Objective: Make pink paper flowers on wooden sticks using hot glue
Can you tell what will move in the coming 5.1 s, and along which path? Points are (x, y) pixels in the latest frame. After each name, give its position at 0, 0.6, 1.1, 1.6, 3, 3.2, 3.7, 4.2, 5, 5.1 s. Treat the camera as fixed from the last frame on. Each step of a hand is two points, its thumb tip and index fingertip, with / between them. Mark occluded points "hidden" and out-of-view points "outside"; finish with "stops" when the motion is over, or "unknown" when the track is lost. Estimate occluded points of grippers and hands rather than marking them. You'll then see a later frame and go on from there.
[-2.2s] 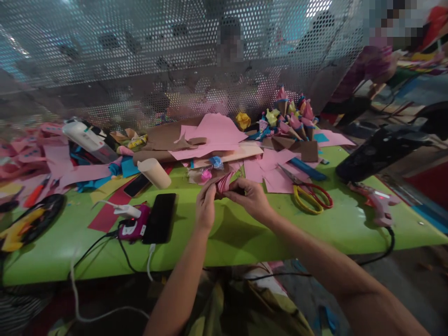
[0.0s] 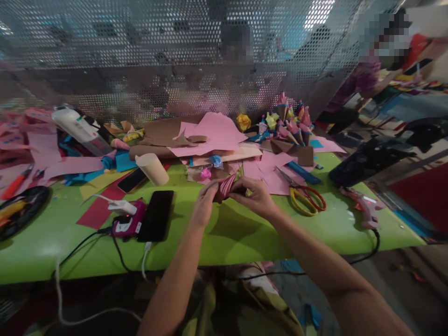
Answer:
pink hot glue gun: (365, 204) (365, 204) (365, 204) (365, 204) hidden (328, 209) (279, 203) (267, 199) stops
left hand: (218, 183)/(226, 182) (217, 183)/(224, 181) (220, 183)/(227, 183) (216, 183)/(223, 179) (220, 186)/(231, 185) (219, 187)/(229, 183) (220, 187)/(231, 184) (223, 188)/(233, 185) stops
right hand: (229, 194)/(230, 195) (230, 193)/(235, 194) (229, 193)/(235, 195) (298, 183)/(295, 182) unknown

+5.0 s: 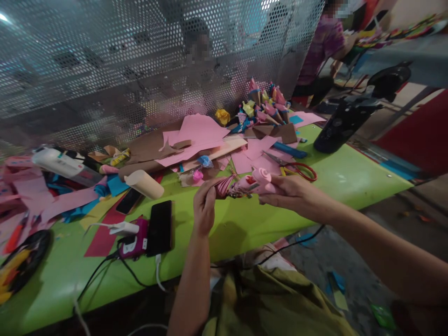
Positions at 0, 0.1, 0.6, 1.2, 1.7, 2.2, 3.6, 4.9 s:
right hand: (256, 198)/(258, 197) (256, 198)/(261, 198) (256, 195)/(268, 197) (256, 194)/(271, 196) (256, 195)/(268, 196) (258, 196)/(271, 198) (258, 200)/(267, 201) (257, 202)/(260, 201)

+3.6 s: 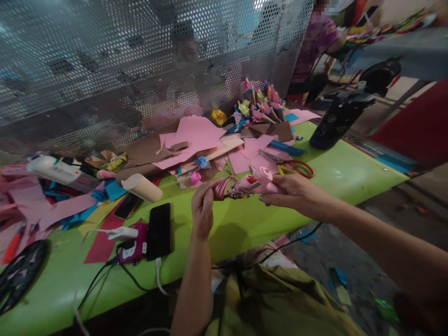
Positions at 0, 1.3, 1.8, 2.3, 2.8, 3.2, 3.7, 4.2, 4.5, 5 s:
pink paper flower: (221, 189) (221, 188) (222, 189) (221, 189) (215, 188) (211, 186) (212, 185) (210, 187) (214, 186) (218, 186)
pink hot glue gun: (255, 183) (254, 185) (255, 186) (258, 184) (268, 178) (335, 137) (338, 148) (331, 165) stops
left hand: (211, 189)/(222, 182) (211, 189)/(222, 181) (212, 189)/(222, 182) (211, 188)/(222, 182) (204, 187)/(213, 182) (203, 185)/(210, 182) (202, 184)/(209, 183) (201, 185)/(210, 180) (204, 184)/(214, 181) (208, 186)/(216, 181)
right hand: (256, 199)/(265, 200) (255, 201)/(258, 201) (256, 203)/(261, 203) (257, 198)/(262, 200) (268, 193)/(271, 199) (323, 148)/(323, 152) (329, 151)/(327, 162) (328, 156)/(332, 155) (256, 180)/(252, 182) (223, 193)/(217, 194)

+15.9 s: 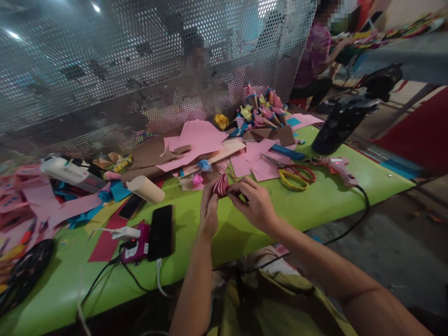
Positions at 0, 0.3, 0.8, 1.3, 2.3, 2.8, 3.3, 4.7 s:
pink hot glue gun: (338, 167) (338, 167) (338, 167) (338, 167) (338, 167) (338, 167) (337, 167) (263, 185)
left hand: (215, 193)/(220, 179) (215, 194)/(219, 179) (223, 197)/(224, 178) (225, 195)/(228, 185) unknown
right hand: (231, 193)/(226, 195) (233, 192)/(233, 192) (229, 198)/(227, 189) (232, 196)/(230, 184) (240, 196)/(229, 193) (294, 180)/(289, 173) (337, 176)/(345, 167) (267, 198)/(270, 205)

